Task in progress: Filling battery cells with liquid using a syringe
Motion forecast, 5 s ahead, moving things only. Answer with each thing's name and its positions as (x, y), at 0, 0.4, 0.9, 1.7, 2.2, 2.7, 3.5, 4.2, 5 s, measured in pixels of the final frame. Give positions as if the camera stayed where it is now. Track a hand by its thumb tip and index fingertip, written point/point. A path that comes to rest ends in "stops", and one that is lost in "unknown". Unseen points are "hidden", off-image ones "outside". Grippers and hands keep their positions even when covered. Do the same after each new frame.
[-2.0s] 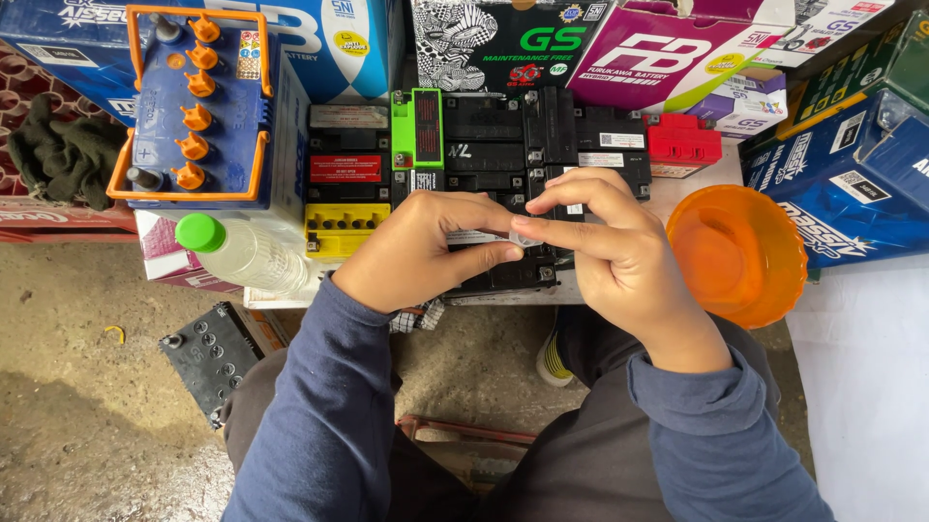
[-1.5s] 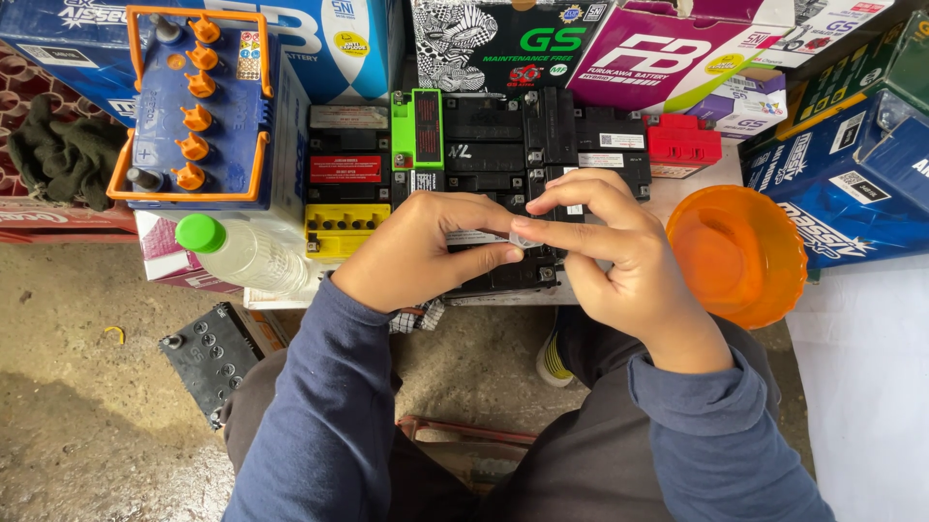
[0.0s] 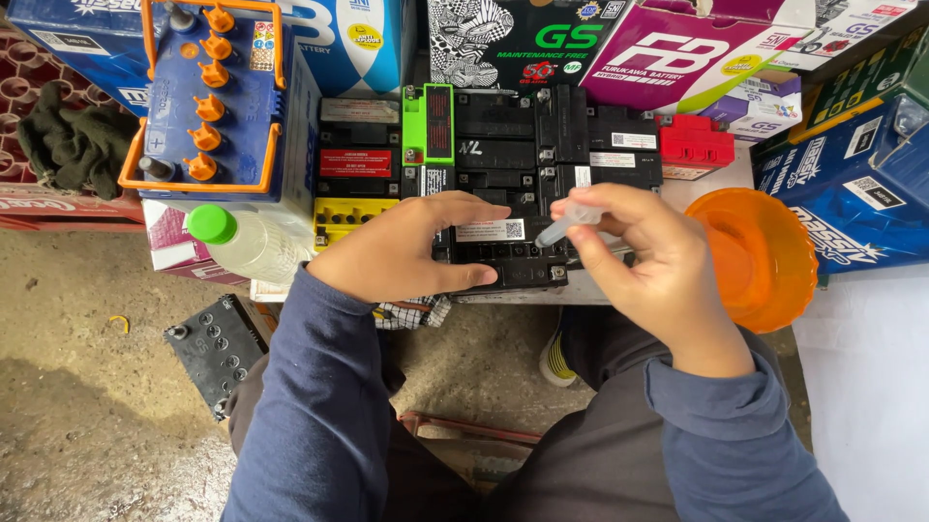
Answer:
left hand: (485, 278)/(506, 216) (532, 244)/(543, 213) (554, 262)/(559, 229) (548, 259)/(552, 239) stops
right hand: (575, 239)/(582, 195) (585, 242)/(586, 195) (582, 244)/(581, 201) (585, 233)/(582, 205) (589, 233)/(605, 189) (587, 232)/(611, 203) (591, 235)/(632, 209) (597, 233)/(645, 210) (599, 229)/(651, 208)

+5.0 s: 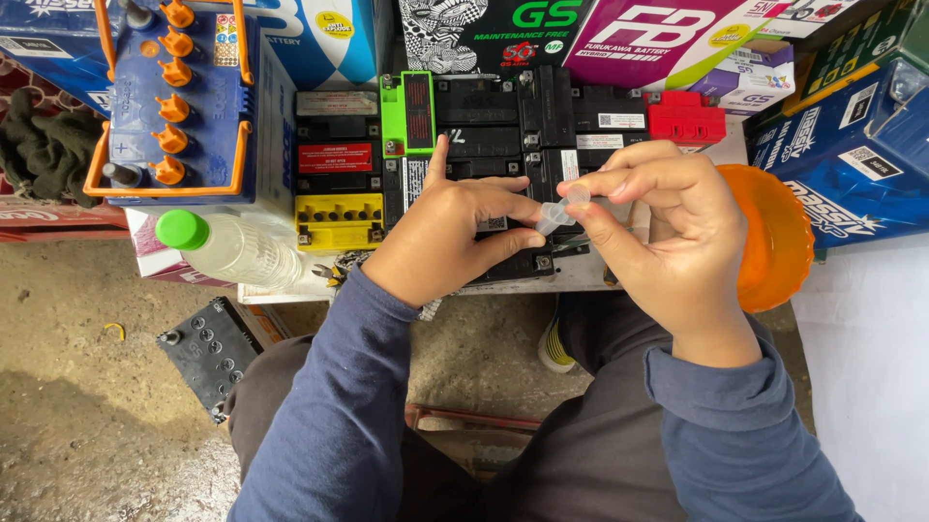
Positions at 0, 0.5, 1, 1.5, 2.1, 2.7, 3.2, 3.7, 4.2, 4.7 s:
clear plastic syringe: (556, 215) (559, 213) (562, 211) (563, 211) (568, 208) (571, 205) (575, 194) (629, 169) (583, 192) (559, 202)
left hand: (531, 248)/(534, 228) (530, 248)/(536, 226) (532, 249)/(540, 227) (532, 247)/(541, 227) (531, 247)/(542, 228) (531, 247)/(541, 228) (528, 246)/(541, 227) (493, 211)/(507, 162) (447, 224)/(454, 189) (450, 228)/(466, 197)
right hand: (578, 215)/(629, 190) (581, 209)/(637, 185) (585, 207)/(647, 183) (591, 205)/(661, 178) (600, 194)/(673, 179) (606, 191)/(686, 173) (575, 219)/(618, 118) (608, 201)/(620, 140) (566, 223)/(574, 166) (547, 230)/(546, 173)

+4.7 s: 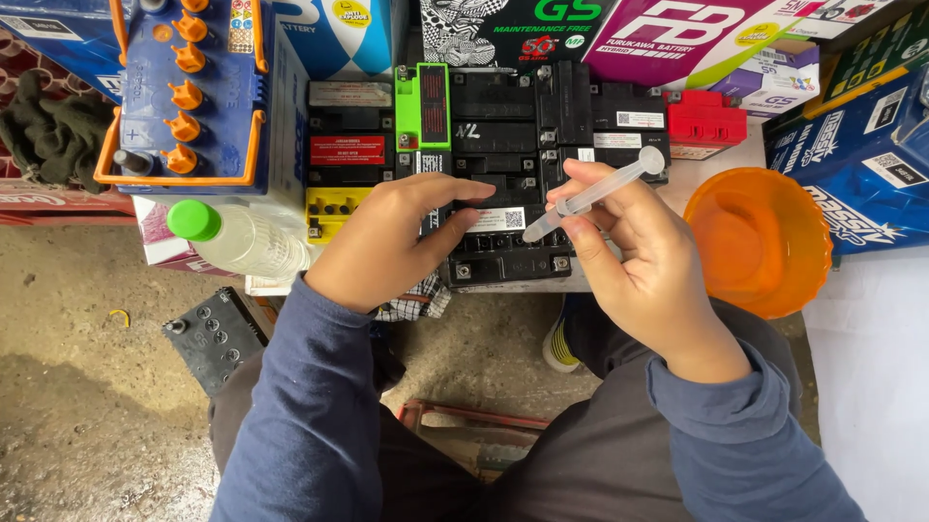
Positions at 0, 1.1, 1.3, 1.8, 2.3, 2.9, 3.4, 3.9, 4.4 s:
clear plastic syringe: (584, 200) (553, 216) (551, 215) (548, 220) (541, 223) (539, 226) (536, 231) stops
right hand: (570, 228)/(571, 169) (544, 243)/(528, 213) (543, 245)/(597, 144) (550, 243)/(573, 172) (549, 243)/(563, 182) (547, 240)/(562, 193) (548, 240)/(559, 200) (547, 242)/(554, 205) (546, 241)/(551, 211)

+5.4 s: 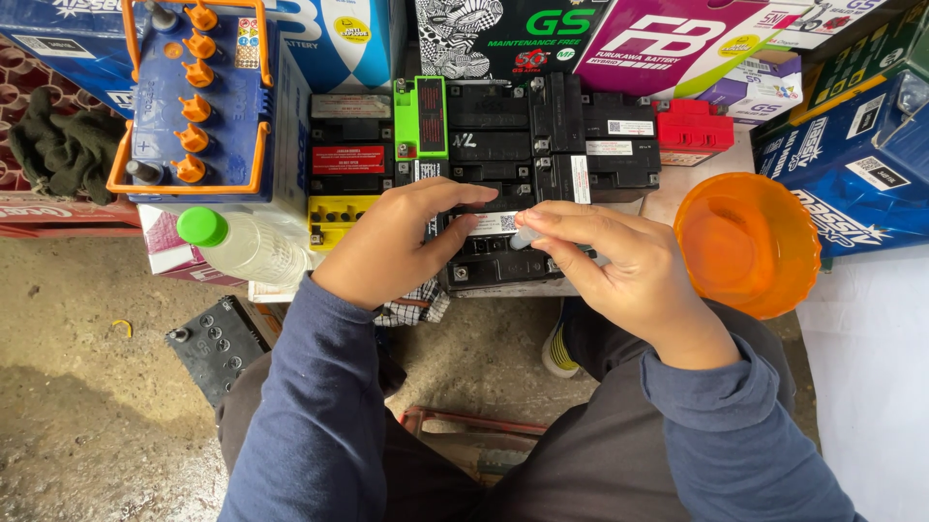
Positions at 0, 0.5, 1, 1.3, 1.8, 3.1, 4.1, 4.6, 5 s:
clear plastic syringe: (525, 236) (527, 235) (552, 226) (585, 216) (578, 228) (572, 228) (586, 227) stops
left hand: (465, 226)/(489, 195) (467, 227)/(490, 197) (466, 226)/(490, 195) (469, 224)/(496, 191) (524, 228)/(545, 203) (557, 249)/(571, 219) (565, 244)/(573, 225) stops
right hand: (541, 246)/(534, 217) (543, 241)/(542, 211) (564, 233)/(570, 192) (597, 221)/(603, 180) (587, 230)/(587, 199) (586, 235)/(575, 210) (585, 237)/(583, 214) stops

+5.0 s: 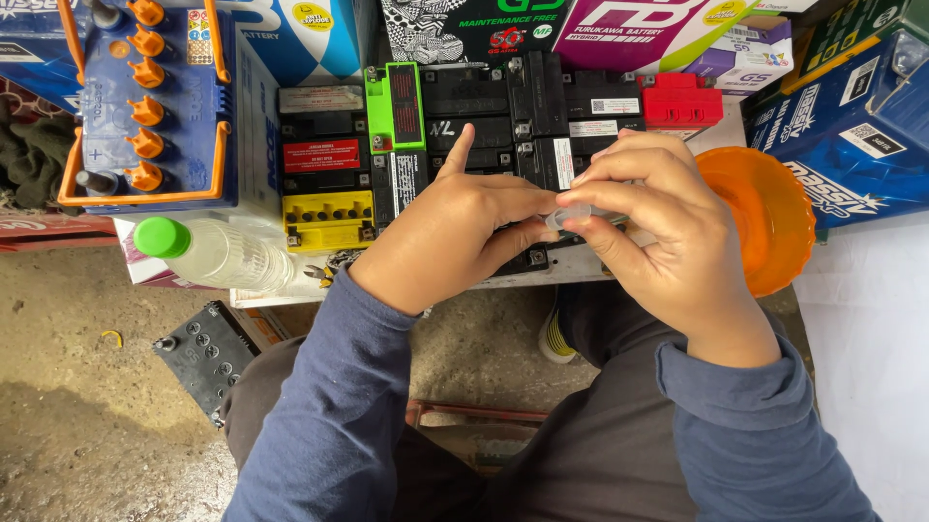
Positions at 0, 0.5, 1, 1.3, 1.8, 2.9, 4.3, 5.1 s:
right hand: (562, 227)/(567, 203) (564, 220)/(570, 197) (567, 216)/(571, 191) (565, 214)/(568, 188) (569, 213)/(566, 181) (568, 216)/(568, 182) (575, 214)/(588, 187) (581, 209)/(599, 179)

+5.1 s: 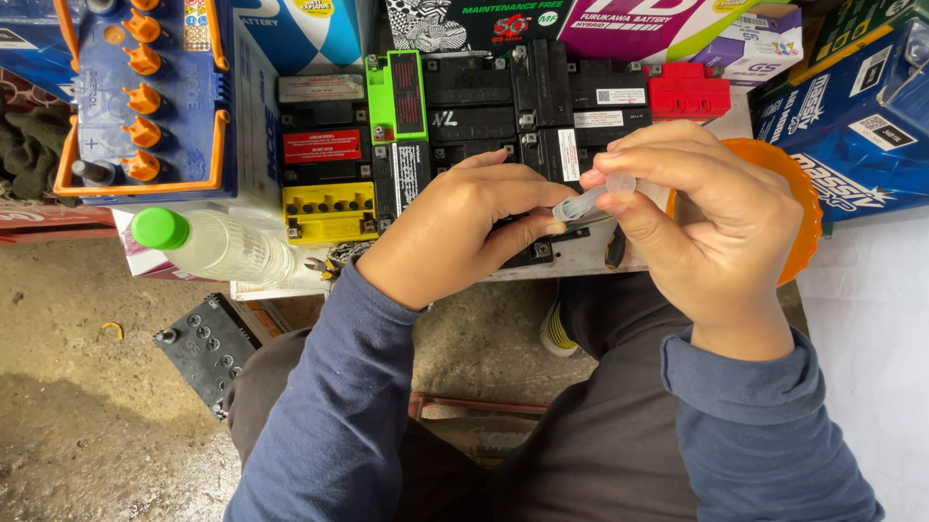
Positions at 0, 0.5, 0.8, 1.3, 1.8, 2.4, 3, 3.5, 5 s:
clear plastic syringe: (586, 200) (587, 199) (592, 190) (593, 198) (563, 204) (550, 184) (549, 192) (546, 200) (535, 201)
left hand: (547, 234)/(573, 207) (551, 232)/(575, 205) (552, 224)/(570, 199) (550, 230)/(571, 203) (525, 232)/(542, 208) (507, 233)/(519, 195) (443, 215)/(459, 183) (442, 215)/(449, 184) (477, 213)/(530, 149)
right hand: (590, 201)/(608, 170) (591, 195)/(608, 165) (595, 191)/(615, 158) (596, 200)/(614, 167) (574, 208)/(580, 175) (528, 222)/(546, 126) (528, 227)/(571, 120) (527, 233)/(537, 170) (522, 232)/(537, 180)

